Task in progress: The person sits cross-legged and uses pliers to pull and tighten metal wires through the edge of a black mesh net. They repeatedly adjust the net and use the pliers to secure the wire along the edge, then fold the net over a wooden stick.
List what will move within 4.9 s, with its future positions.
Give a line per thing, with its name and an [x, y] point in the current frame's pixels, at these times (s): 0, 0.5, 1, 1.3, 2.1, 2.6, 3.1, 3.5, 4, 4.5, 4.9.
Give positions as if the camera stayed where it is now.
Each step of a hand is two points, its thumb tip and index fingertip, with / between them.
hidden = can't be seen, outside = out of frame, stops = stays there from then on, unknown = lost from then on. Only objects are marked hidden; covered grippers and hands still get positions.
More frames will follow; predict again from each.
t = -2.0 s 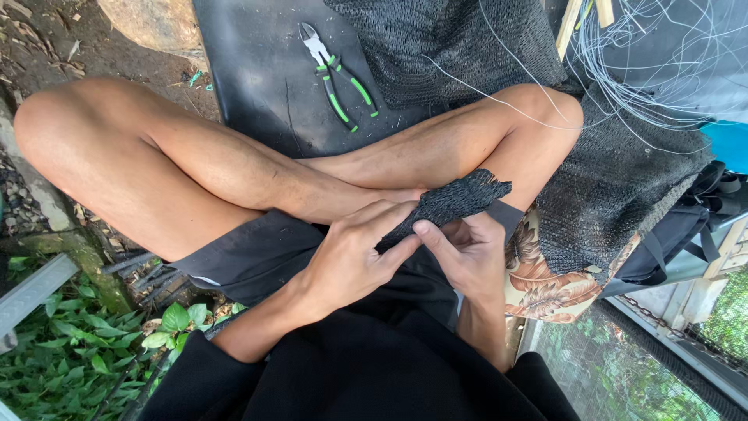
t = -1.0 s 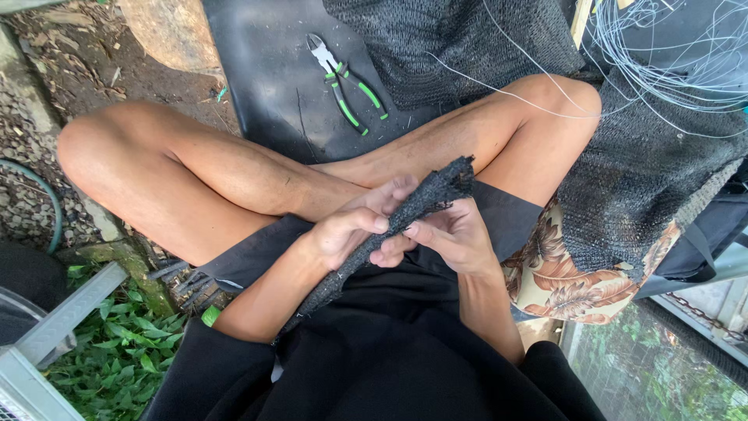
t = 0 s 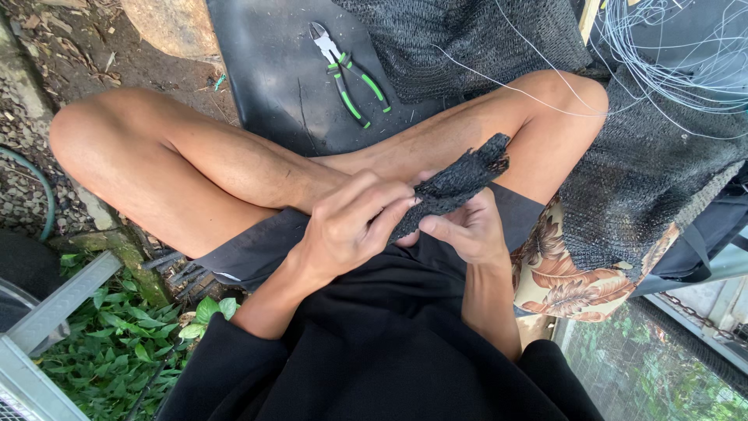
stick wrapped in black mesh net: [444, 191] [445, 192] [438, 187] [434, 193] [373, 232] [371, 238] [384, 231] [363, 249] [360, 255] [374, 253] [417, 212]
left hand: [408, 201]/[405, 189] [415, 207]/[412, 182] [427, 209]/[435, 199] [427, 208]/[426, 214] [394, 166]/[394, 200] [406, 208]/[409, 180] [401, 194]/[398, 189] [396, 185]/[398, 179] [394, 198]/[401, 184] [400, 211]/[405, 195] [403, 220]/[401, 193]
right hand: [425, 223]/[426, 180] [430, 203]/[432, 183] [439, 194]/[432, 182] [455, 182]/[449, 169] [412, 203]/[409, 158] [438, 190]/[424, 162] [448, 191]/[431, 165] [406, 208]/[400, 173] [402, 229]/[400, 178] [422, 219]/[420, 184] [427, 217]/[432, 184]

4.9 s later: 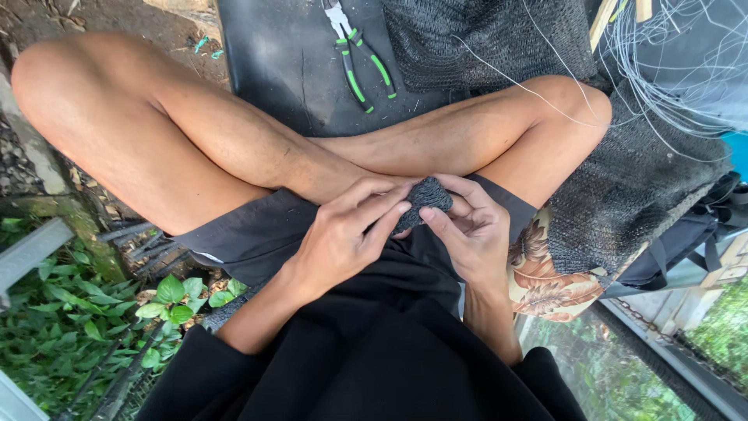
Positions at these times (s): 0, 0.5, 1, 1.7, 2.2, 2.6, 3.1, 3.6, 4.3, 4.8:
stick wrapped in black mesh net: [418, 205] [414, 201] [390, 172] [412, 192] [412, 192] [404, 204] [270, 265] [253, 250] [259, 261] [255, 243]
green and black handled pliers: [353, 48] [353, 48] [353, 48] [353, 48] [353, 48] [353, 48] [353, 48] [353, 48] [358, 65] [476, 285]
thin silver metal wire: [524, 89] [524, 89] [500, 91] [512, 180] [514, 176] [508, 174] [456, 248] [458, 238] [460, 227] [465, 238]
left hand: [406, 211]/[407, 183] [410, 216]/[412, 186] [393, 179]/[392, 160] [421, 205]/[419, 176] [424, 204]/[417, 172] [428, 213]/[424, 190] [455, 272]/[451, 250] [451, 267]/[459, 243] [430, 275]/[436, 258] [424, 282]/[432, 270]
right hand: [427, 210]/[435, 177] [423, 209]/[432, 180] [520, 95]/[517, 92] [445, 197]/[470, 223] [442, 194]/[475, 225] [445, 218]/[455, 222] [476, 249]/[478, 242] [470, 240]/[478, 239] [352, 91]/[367, 56] [465, 296]/[460, 278]

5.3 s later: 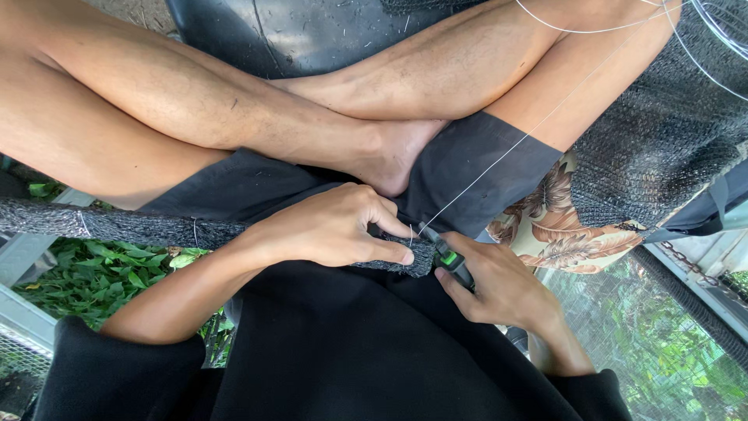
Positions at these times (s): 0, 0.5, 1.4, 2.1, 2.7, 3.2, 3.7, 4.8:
stick wrapped in black mesh net: [193, 233] [189, 221] [163, 264] [206, 291] [201, 297] [165, 277] [153, 261] [149, 272]
green and black handled pliers: [449, 257] [438, 257] [422, 242] [424, 204] [402, 173] [436, 175] [411, 250] [412, 225]
thin silver metal wire: [456, 199] [449, 204] [363, 248] [370, 229] [375, 215] [364, 244] [363, 261] hidden
left hand: [408, 262]/[415, 243] [395, 263]/[402, 244] [356, 273]/[371, 248] [368, 235]/[372, 200] [368, 237]/[370, 207] [356, 269]/[365, 245] [352, 289]/[364, 266] [326, 237]/[322, 234]
right hand: [439, 274]/[440, 243] [433, 274]/[434, 248] [424, 252]/[422, 224] [380, 226]/[407, 199] [383, 227]/[392, 192] [430, 204]/[425, 181] [443, 269]/[406, 221] [447, 239]/[438, 196]

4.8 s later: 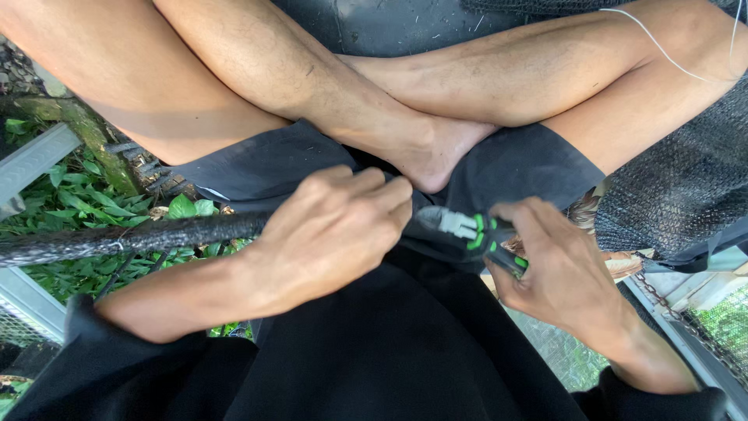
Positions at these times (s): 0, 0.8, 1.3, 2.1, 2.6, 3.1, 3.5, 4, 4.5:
stick wrapped in black mesh net: [199, 230] [406, 187] [372, 234] [379, 220] [372, 226] [343, 245] [326, 246] [382, 185] [393, 216]
green and black handled pliers: [479, 234] [476, 175] [492, 183] [501, 168] [497, 185] [491, 178] [481, 170] [435, 221] [503, 234]
thin silver metal wire: hidden hidden hidden hidden [453, 190] [436, 164] [428, 151] [407, 179] [415, 223]
left hand: [382, 228]/[378, 225] [412, 192]/[418, 161] [410, 218]/[421, 197] [431, 178]/[454, 143] [439, 183]/[455, 162] [430, 169]/[440, 146] [422, 153]/[420, 141] [410, 189]/[405, 166] [422, 239]/[409, 201]
right hand: [492, 253]/[495, 208] [429, 188]/[448, 169] [437, 207]/[457, 183] [450, 185]/[465, 164] [448, 186]/[474, 156] [430, 172]/[454, 157] [436, 178]/[447, 157] [418, 232]/[423, 187] [450, 230]/[446, 217]

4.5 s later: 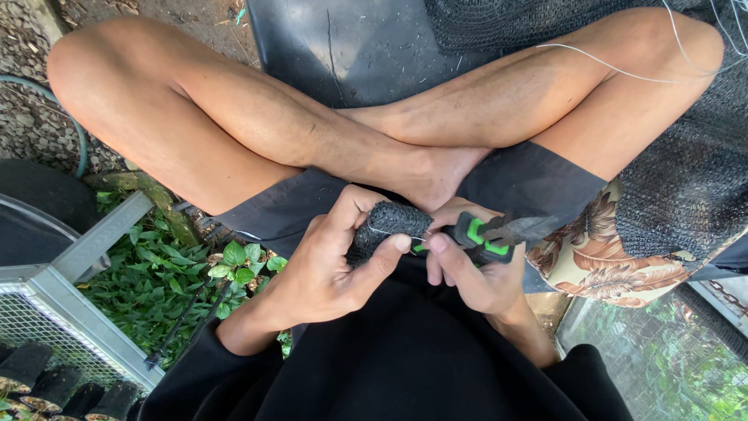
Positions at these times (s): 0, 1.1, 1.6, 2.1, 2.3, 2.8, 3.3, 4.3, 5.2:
stick wrapped in black mesh net: [376, 230] [370, 215] [368, 226] [371, 242] [371, 238] [354, 223] [358, 240] [359, 245] [366, 242]
green and black handled pliers: [483, 237] [470, 214] [451, 295] [459, 296] [451, 289] [418, 252] [449, 298] [453, 301] [447, 292]
thin silver metal wire: [400, 235] [373, 216] [365, 227] hidden hidden hidden hidden hidden hidden
left hand: [403, 247]/[389, 217] [393, 226]/[379, 201] [396, 240]/[383, 214] [391, 261]/[390, 226] [396, 248]/[382, 219] [383, 231]/[366, 212] [384, 258]/[372, 220] [383, 262]/[375, 224] [385, 257]/[375, 223]
right hand: [435, 239]/[431, 228] [438, 233]/[426, 206] [454, 303]/[419, 320] [452, 296]/[445, 341] [441, 301]/[431, 319] [397, 267]/[395, 239] [447, 308]/[420, 334] [451, 310]/[435, 342] [437, 306]/[434, 332]

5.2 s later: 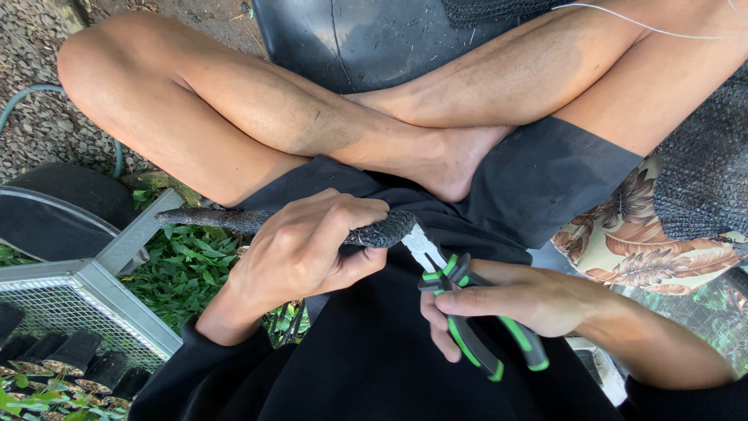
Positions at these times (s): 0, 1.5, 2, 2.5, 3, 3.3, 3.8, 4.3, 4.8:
stick wrapped in black mesh net: [362, 233] [365, 225] [373, 233] [362, 238] [357, 235] [358, 215] [336, 237] [337, 234] [341, 232]
green and black handled pliers: [453, 283] [474, 311] [486, 314] [479, 310] [475, 302] [452, 284] [451, 244] [452, 253] [454, 258]
thin silver metal wire: hidden [377, 222] [381, 234] [379, 237] [373, 233] [367, 214] [368, 202] [373, 202] [375, 201]
left hand: [384, 248]/[370, 213] [397, 232]/[414, 213] [398, 253]/[420, 231] [388, 264]/[415, 251] [385, 260]/[413, 245] [381, 235]/[374, 239] [385, 215]/[379, 228] [391, 218]/[383, 235] [394, 215]/[387, 231]
right hand: [442, 297]/[441, 324] [481, 318]/[471, 370] [499, 312]/[502, 380] [489, 298]/[507, 374] [483, 290]/[511, 363] [455, 285]/[467, 324] [436, 261]/[455, 229] [453, 292]/[444, 274] [458, 303]/[445, 284]

